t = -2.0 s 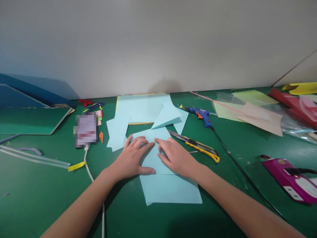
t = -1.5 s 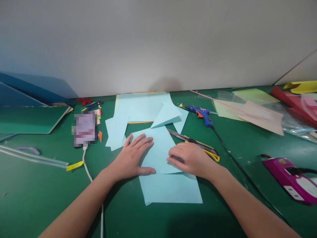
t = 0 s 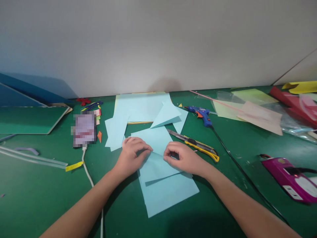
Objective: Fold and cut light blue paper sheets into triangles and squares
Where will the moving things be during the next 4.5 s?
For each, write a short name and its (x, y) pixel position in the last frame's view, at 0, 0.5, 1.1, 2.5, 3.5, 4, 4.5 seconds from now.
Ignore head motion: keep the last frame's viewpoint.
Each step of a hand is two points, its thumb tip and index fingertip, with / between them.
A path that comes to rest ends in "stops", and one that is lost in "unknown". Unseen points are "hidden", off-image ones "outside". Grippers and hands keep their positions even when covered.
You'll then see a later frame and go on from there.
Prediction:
folded light blue paper: (158, 166) (155, 156) (159, 125) (154, 163) (156, 151) (157, 148) (159, 147)
light blue paper sheet: (165, 182) (160, 170) stops
left hand: (149, 149)/(152, 152) (139, 141)/(142, 143) (126, 132)/(125, 132) (146, 149)/(155, 144) (149, 150)/(154, 146) (142, 141)/(148, 139) (148, 160)/(155, 156)
right hand: (165, 157)/(167, 161) (170, 154)/(174, 156) (171, 153)/(166, 139) (176, 166)/(164, 171) (166, 160)/(166, 162) (165, 150)/(175, 155) (164, 152)/(172, 155)

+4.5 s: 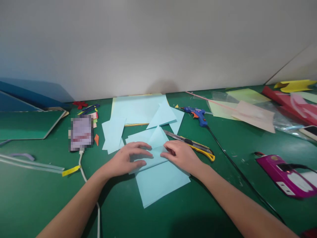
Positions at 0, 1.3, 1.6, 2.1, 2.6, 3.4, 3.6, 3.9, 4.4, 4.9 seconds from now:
left hand: (146, 162)/(152, 158) (142, 156)/(154, 155) (143, 156)/(153, 155) (143, 155)/(153, 155) stops
right hand: (161, 153)/(169, 156) (165, 151)/(157, 149) (168, 151)/(156, 149) (168, 151)/(161, 154) (173, 153)/(166, 161) (158, 165)/(151, 166) (153, 168)/(145, 167) (157, 164)/(148, 163) (163, 159)/(153, 159) (161, 162)/(152, 163)

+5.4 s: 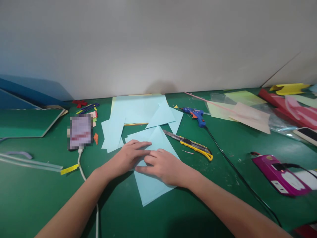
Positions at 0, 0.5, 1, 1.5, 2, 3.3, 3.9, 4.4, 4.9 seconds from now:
yellow utility knife: (192, 145) (192, 145) (192, 145) (192, 145) (192, 145) (192, 145) (192, 145) (192, 142) (193, 134)
left hand: (142, 153)/(152, 155) (141, 153)/(153, 154) (140, 151)/(154, 152) (149, 162)/(154, 153) (150, 162)/(154, 153) (150, 162)/(154, 153) (140, 154)/(154, 153) (149, 163)/(153, 147) (146, 163)/(152, 149)
right hand: (148, 168)/(136, 169) (150, 168)/(139, 168) (178, 155)/(167, 162) (177, 151)/(164, 154) (176, 155)/(166, 160) (168, 160)/(163, 165) (145, 175)/(130, 175) (179, 138)/(175, 133) (190, 134)/(185, 131)

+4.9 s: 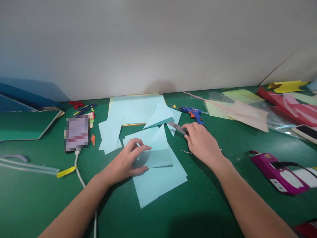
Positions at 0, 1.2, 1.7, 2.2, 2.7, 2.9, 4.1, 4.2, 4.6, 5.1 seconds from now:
folded light blue paper: (158, 145) (152, 140) stops
yellow utility knife: (191, 134) (187, 145) (186, 147) (183, 148) (185, 148) (184, 149) (181, 153) (180, 154) (179, 154) (176, 154)
left hand: (144, 165)/(150, 150) (137, 150)/(149, 149) (137, 150)/(149, 150) (141, 152)/(149, 151) (142, 152)/(149, 151) (141, 152)/(149, 151) (142, 152)/(149, 151) (142, 152)/(149, 150) (142, 152)/(149, 150) (134, 151)/(149, 150)
right hand: (188, 134)/(183, 131) (171, 149)/(163, 147) (172, 150)/(164, 150) (173, 151)/(165, 151) (172, 151)/(164, 152) (173, 152)/(164, 153) (172, 155)/(164, 154) (172, 156)/(164, 155) (168, 157)/(162, 155) (167, 158)/(161, 156)

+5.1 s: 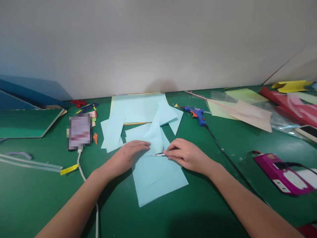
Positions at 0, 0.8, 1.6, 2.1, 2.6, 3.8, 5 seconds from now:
yellow utility knife: (178, 153) (187, 147) (177, 152) (173, 154) (172, 154) (184, 138) (189, 141)
left hand: (136, 150)/(150, 149) (140, 150)/(151, 149) (140, 149)/(150, 149) (138, 150)/(150, 149) (138, 150)/(150, 150) (144, 154)/(148, 142) (144, 155)/(151, 146)
right hand: (168, 157)/(162, 155) (174, 149)/(169, 151) (165, 156)/(161, 157) (163, 157)/(160, 157) (168, 159)/(162, 158) (179, 139)/(171, 138) (181, 142)/(178, 134)

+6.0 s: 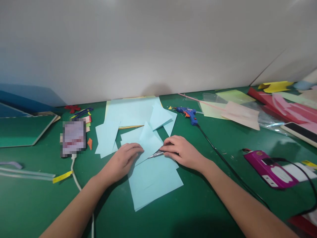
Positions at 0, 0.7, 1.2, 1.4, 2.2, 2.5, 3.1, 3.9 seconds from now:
folded light blue paper: (148, 143) (148, 144) (148, 143) (148, 143) (148, 144) (148, 141) (150, 135) (162, 125)
yellow utility knife: (170, 150) (165, 153) (162, 154) (160, 156) (158, 165) (176, 139) (181, 141) (187, 143)
light blue paper strip: hidden hidden hidden hidden (146, 155) (146, 151) (146, 153) (113, 125)
left hand: (136, 153)/(144, 152) (136, 152)/(145, 153) (136, 153)/(145, 154) (136, 153)/(145, 153) (136, 153)/(143, 154) (140, 157)/(140, 147) (141, 162)/(141, 144) (108, 137)/(104, 132)
right hand: (165, 153)/(159, 151) (162, 158)/(156, 154) (160, 159)/(154, 155) (159, 160)/(153, 157) (162, 165)/(154, 161) (176, 142)/(167, 135) (170, 144)/(163, 133) (170, 135)/(166, 131)

